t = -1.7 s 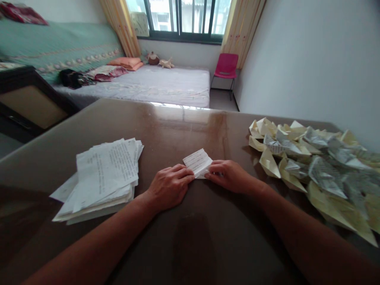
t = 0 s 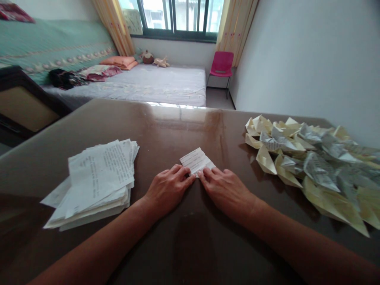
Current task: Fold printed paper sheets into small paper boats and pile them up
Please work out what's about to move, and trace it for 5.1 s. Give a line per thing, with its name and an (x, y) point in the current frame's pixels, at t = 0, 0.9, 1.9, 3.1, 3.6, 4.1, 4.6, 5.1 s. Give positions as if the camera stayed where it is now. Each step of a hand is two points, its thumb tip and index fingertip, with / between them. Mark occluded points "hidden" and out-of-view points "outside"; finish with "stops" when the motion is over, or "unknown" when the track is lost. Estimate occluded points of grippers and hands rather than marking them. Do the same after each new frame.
folded white printed paper: (197, 162) (199, 162) (196, 164) (197, 161) (198, 163) (198, 164) (191, 171) (201, 171)
left hand: (189, 183)/(197, 178) (184, 178)/(196, 164) (191, 175)/(191, 172) (194, 178)/(202, 168) (198, 193)/(201, 171) (192, 183)/(198, 170) (198, 188)/(197, 182) (192, 183)/(196, 171)
right hand: (208, 184)/(201, 180) (212, 168)/(208, 167) (204, 177)/(204, 177) (201, 171)/(202, 169) (208, 164)/(203, 165) (212, 187)/(207, 186) (202, 179)/(202, 179) (209, 163)/(198, 162)

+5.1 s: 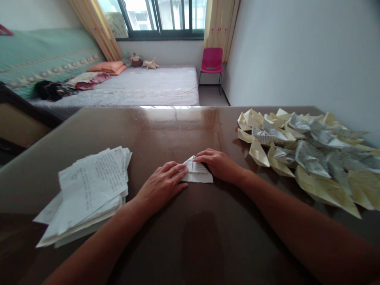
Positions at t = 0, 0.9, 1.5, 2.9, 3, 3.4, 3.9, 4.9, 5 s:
left hand: (186, 185)/(190, 172) (189, 188)/(192, 175) (191, 190)/(192, 173) (190, 184)/(192, 177) (190, 184)/(192, 177) (191, 185)/(191, 175) (184, 178)/(186, 178) (183, 174)/(192, 165) (186, 178)/(197, 170)
right hand: (202, 162)/(192, 163) (212, 182)/(195, 171) (207, 182)/(192, 173) (203, 179)/(196, 173) (206, 179)/(199, 174) (202, 173)/(201, 175) (209, 171)/(206, 175) (204, 162)/(209, 162) (204, 162)/(209, 162)

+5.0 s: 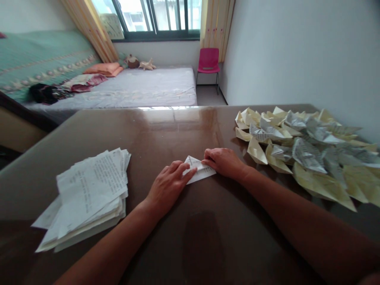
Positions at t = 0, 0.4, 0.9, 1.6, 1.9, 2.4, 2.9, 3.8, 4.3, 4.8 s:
folded white printed paper: (195, 170) (197, 169) (197, 169) (192, 171) (193, 173) (195, 188) (188, 161) (192, 165) stops
left hand: (185, 178)/(196, 169) (187, 181)/(199, 171) (186, 182)/(195, 172) (175, 182)/(175, 185) (176, 181)/(176, 184) (189, 179)/(191, 174) (180, 171)/(175, 155) (179, 170)/(179, 172) (179, 169)/(179, 168) (179, 170)/(184, 161)
right hand: (203, 161)/(208, 161) (205, 156)/(206, 157) (214, 179)/(206, 167) (200, 164)/(207, 158) (202, 169)/(204, 167) (193, 172)/(192, 163) (196, 165)/(196, 163) (207, 163)/(204, 165) (205, 161)/(207, 162) (206, 162)/(207, 162)

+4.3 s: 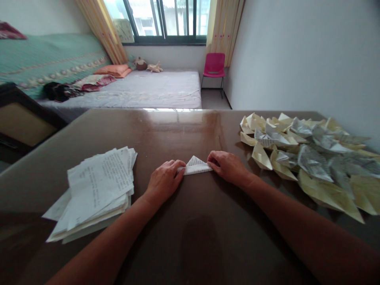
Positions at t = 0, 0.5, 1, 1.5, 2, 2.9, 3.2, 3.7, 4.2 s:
left hand: (184, 169)/(184, 169) (184, 171)/(189, 162) (190, 183)/(201, 171) (182, 181)/(188, 174) (176, 180)/(182, 175) (192, 182)/(194, 179) (191, 184)/(194, 180) (193, 181)/(197, 174) (193, 176)/(194, 171)
right hand: (210, 163)/(211, 164) (210, 165)/(211, 165) (207, 173)/(203, 171) (217, 181)/(215, 184) (211, 162)/(213, 159) (205, 178)/(206, 164) (204, 177)/(204, 168) (205, 173)/(201, 174) (201, 167)/(203, 168)

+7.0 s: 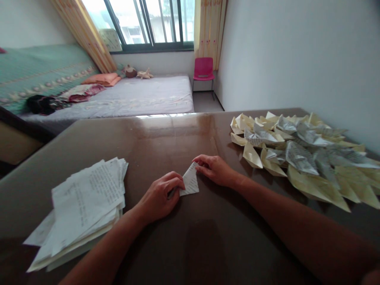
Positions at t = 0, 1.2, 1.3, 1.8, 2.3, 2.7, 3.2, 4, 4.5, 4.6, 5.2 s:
folded white printed paper: (189, 182) (190, 187) (190, 188) (190, 188) (191, 188) (191, 188) (187, 201) (194, 193) (199, 192) (201, 194) (202, 196)
left hand: (178, 189)/(185, 191) (186, 185)/(188, 178) (186, 185)/(188, 177) (186, 186)/(188, 178) (189, 188)/(191, 178) (190, 189)/(193, 182) (187, 183)/(186, 180) (187, 180)/(185, 181) (188, 181)/(184, 177) (186, 181)/(185, 181) (184, 179)/(181, 186)
right hand: (197, 168)/(193, 163) (197, 173)/(193, 169) (197, 173)/(192, 169) (202, 175)/(190, 170) (204, 173)/(190, 166) (191, 171)/(189, 170) (189, 177)/(191, 177) (187, 176)/(183, 174) (188, 176)/(186, 179) (187, 177)/(187, 180) (186, 178)/(195, 185)

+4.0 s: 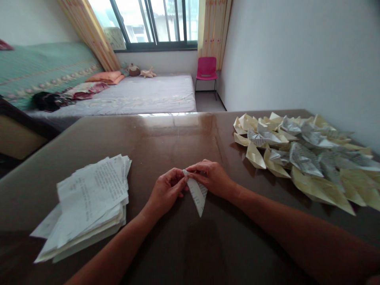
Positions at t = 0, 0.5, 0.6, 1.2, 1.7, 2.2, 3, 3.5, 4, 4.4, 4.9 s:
folded white printed paper: (197, 192) (202, 191) (204, 192) (205, 195) (198, 185) (191, 185) (193, 191) (190, 186) stops
left hand: (190, 178)/(188, 179) (191, 179)/(187, 175) (190, 179)/(188, 180) (187, 177)/(184, 184) (196, 185)/(194, 185) (191, 184)/(188, 182) (186, 185)/(186, 174) (180, 189)/(186, 185) (182, 191)/(185, 192) (186, 184)/(187, 175) (186, 185)/(187, 174)
right hand: (190, 175)/(186, 172) (191, 175)/(189, 178) (190, 176)/(190, 179) (189, 176)/(198, 184) (192, 165)/(195, 173) (191, 169)/(185, 171) (195, 180)/(181, 171) (202, 181)/(191, 182) (203, 182)/(196, 187) stops

